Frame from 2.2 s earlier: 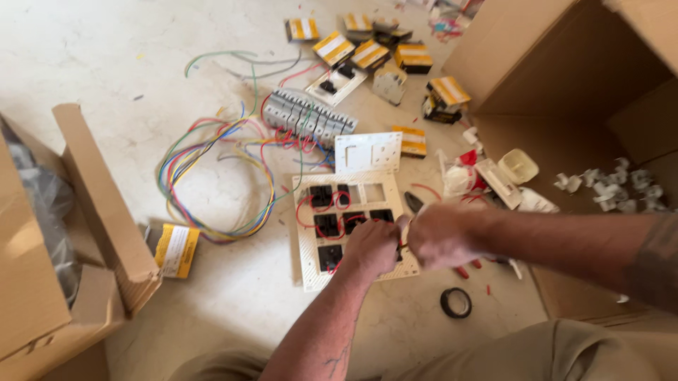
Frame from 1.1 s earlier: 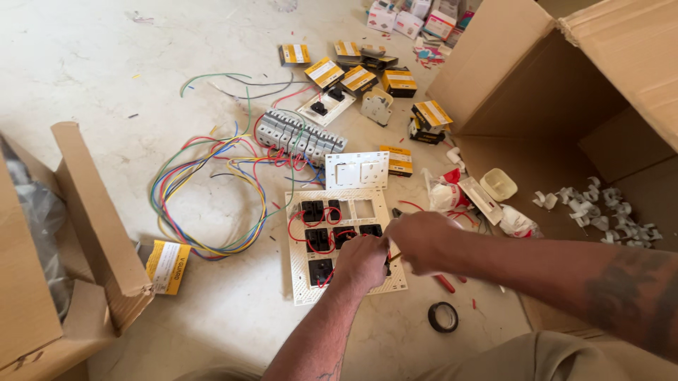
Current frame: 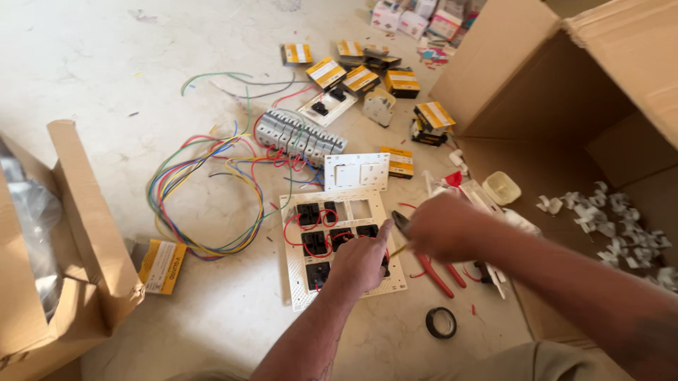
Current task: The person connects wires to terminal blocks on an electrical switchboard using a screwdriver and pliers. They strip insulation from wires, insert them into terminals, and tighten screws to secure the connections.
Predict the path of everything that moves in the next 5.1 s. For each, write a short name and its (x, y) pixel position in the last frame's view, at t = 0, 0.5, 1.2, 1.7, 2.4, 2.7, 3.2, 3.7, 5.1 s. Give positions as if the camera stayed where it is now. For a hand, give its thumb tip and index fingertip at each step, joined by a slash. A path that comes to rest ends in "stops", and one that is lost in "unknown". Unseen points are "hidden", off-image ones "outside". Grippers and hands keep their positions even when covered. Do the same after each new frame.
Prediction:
yellow screwdriver: (403, 249) (429, 266) stops
short red jumper wire: hidden hidden hidden (389, 228) (336, 237) (330, 239) (368, 266) (384, 254) (370, 264)
left hand: (374, 271)/(382, 220) (367, 278)/(368, 223) (357, 269)/(369, 237) (393, 243)/(391, 235) (352, 227)/(350, 232) (341, 209)/(342, 213) (380, 242)/(379, 245) (388, 232)/(388, 239) (389, 236)/(391, 242)
right hand: (418, 249)/(430, 243) (400, 266)/(403, 257) (404, 276)/(403, 274) (400, 225)/(393, 217) (387, 231)/(388, 230) (363, 256)/(358, 243) (385, 244)/(392, 244) (406, 218)/(401, 214) (409, 240)/(399, 229)

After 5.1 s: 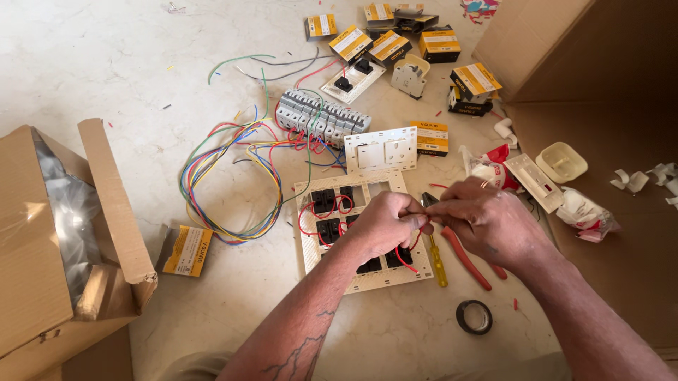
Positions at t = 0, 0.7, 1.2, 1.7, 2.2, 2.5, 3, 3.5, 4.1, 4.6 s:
short red jumper wire: (400, 249) (405, 218) (404, 221) (399, 215) (399, 214) (396, 215) (395, 213) (395, 216) stops
left hand: (422, 219)/(425, 224) (414, 222)/(411, 224) (409, 231)/(411, 220) (400, 221)/(402, 219) (406, 217)/(403, 218) (404, 218)/(402, 219) (402, 216)/(402, 217) (400, 218)/(402, 220) (398, 215)/(395, 218) (399, 220)/(396, 221)
right hand: (442, 224)/(431, 211) (428, 218)/(423, 212) (427, 220)/(424, 230) (420, 228)/(417, 216) (434, 219)/(425, 213) (419, 224)/(416, 214) (418, 227)/(419, 213) (409, 222)/(405, 231) (412, 222)/(412, 209) (412, 225)/(412, 227)

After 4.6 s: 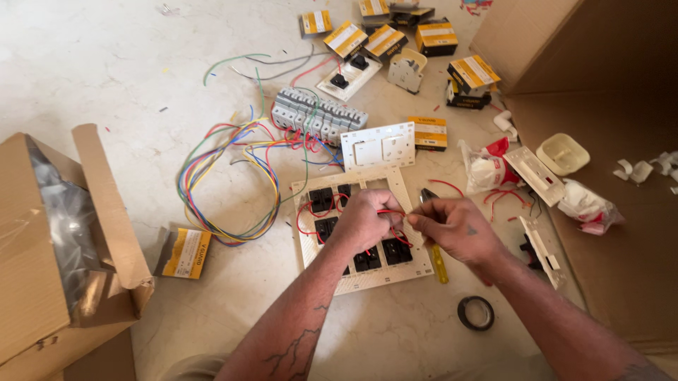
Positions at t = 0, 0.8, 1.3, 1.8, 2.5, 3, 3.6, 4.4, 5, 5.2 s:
yellow screwdriver: (438, 260) (438, 260) (438, 260) (438, 260) (438, 260) (438, 260) (438, 260) (435, 263) (436, 209) (450, 215)
short red jumper wire: (392, 215) (385, 228) (384, 217) (387, 217) (385, 217) (360, 276) (360, 276) (358, 275) (367, 274) (361, 259)
left hand: (400, 217)/(396, 218) (393, 229)/(391, 230) (393, 221)/(391, 220) (393, 217)/(392, 222) (396, 218)/(393, 222) (355, 244)/(362, 247) (358, 244)/(358, 244) (362, 251)/(365, 246) (364, 248)/(366, 242) (375, 234)/(372, 240)
right hand: (413, 221)/(413, 224) (403, 235)/(405, 226) (401, 217)/(411, 226) (407, 218)/(408, 210) (408, 218)/(406, 214) (401, 219)/(403, 201) (417, 243)/(424, 223) (405, 259)/(416, 235) (424, 219)/(428, 215) (433, 213)/(433, 204)

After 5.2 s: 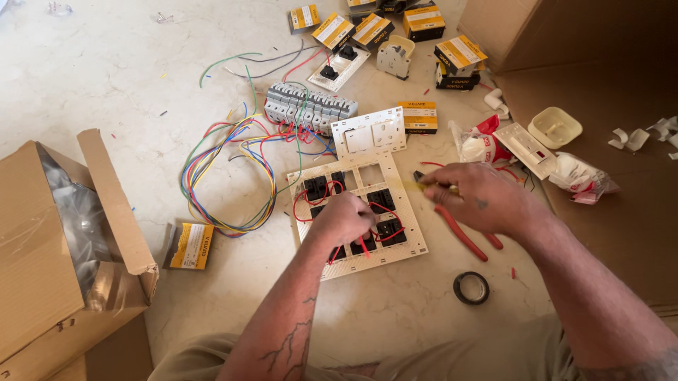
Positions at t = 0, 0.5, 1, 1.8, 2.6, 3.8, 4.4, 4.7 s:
yellow screwdriver: (426, 187) (416, 197) (409, 201) (403, 209) (410, 203) (406, 228) stops
short red jumper wire: (363, 246) (380, 229) (380, 222) (372, 217) (372, 233) stops
left hand: (375, 220)/(372, 227) (363, 232)/(372, 229) (366, 223)/(370, 221) (361, 223)/(355, 212) (358, 229)/(357, 222) (349, 224)/(351, 222) (359, 227)/(354, 222) (355, 223)/(357, 221)
right hand: (427, 194)/(429, 187) (407, 203)/(415, 191) (407, 208)/(409, 195) (389, 214)/(406, 195) (382, 210)/(399, 196) (395, 224)/(413, 222) (396, 231)/(406, 222) (396, 221)/(401, 218)

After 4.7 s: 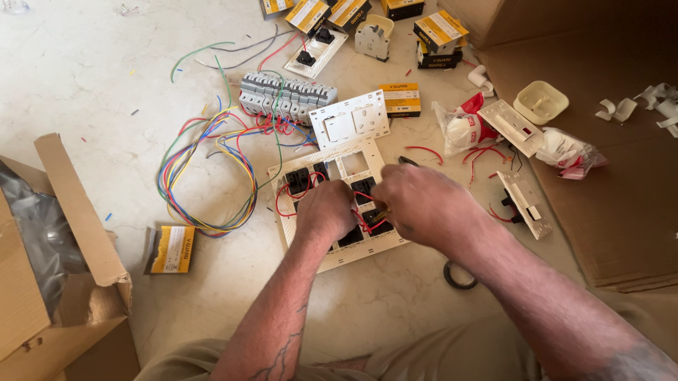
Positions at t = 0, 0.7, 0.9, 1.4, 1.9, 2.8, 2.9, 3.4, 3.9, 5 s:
yellow screwdriver: (381, 215) hidden hidden hidden hidden (379, 222) (382, 220) (397, 209) (392, 207) (389, 210)
left hand: (345, 213)/(347, 211) (343, 224)/(337, 216) (347, 221)/(344, 216) (347, 225)/(347, 219) (345, 222)/(350, 222) (345, 217)/(347, 214) (356, 216)/(353, 213) (354, 213)/(355, 208) (350, 218)/(354, 212) (357, 223)/(363, 219)
right hand: (385, 208)/(389, 205) (377, 210)/(382, 196) (373, 214)/(382, 197) (372, 208)/(377, 197) (372, 208)/(378, 195) (383, 211)/(393, 195) (381, 216)/(396, 201) (404, 213)/(409, 198) (392, 240)/(400, 233) (387, 253)/(408, 246)

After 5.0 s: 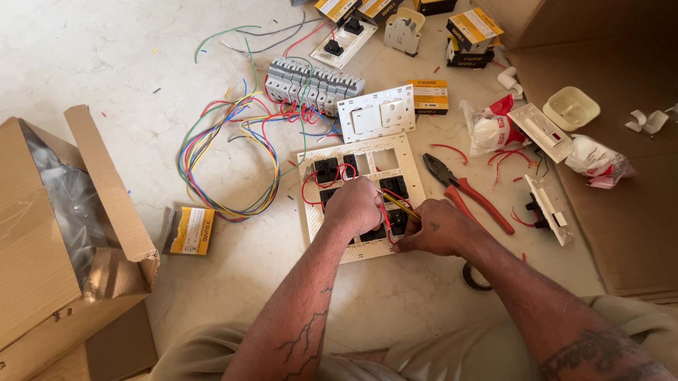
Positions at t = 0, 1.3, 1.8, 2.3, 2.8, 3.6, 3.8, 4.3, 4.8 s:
yellow screwdriver: (404, 207) (402, 204) (407, 205) (401, 203) (426, 191) (431, 199) (427, 199) (408, 209) (407, 210)
short red jumper wire: (385, 219) (385, 214) (384, 205) (382, 211) (385, 208) (387, 207) (386, 206) (384, 213) (388, 216)
left hand: (369, 219)/(376, 215) (372, 214)/(375, 208) (372, 210)/(378, 202) (372, 200)/(377, 197) (369, 201)/(372, 200) (374, 201)/(377, 198) (376, 203)/(376, 199) (366, 199)/(366, 201) (379, 194)/(378, 202)
right hand: (399, 250)/(419, 244) (395, 238)/(418, 235) (397, 241)/(421, 236) (395, 237)/(415, 233) (435, 209)/(426, 185) (439, 209)/(434, 198) (426, 208)/(423, 191) (412, 204)/(435, 197) (418, 207)/(414, 201)

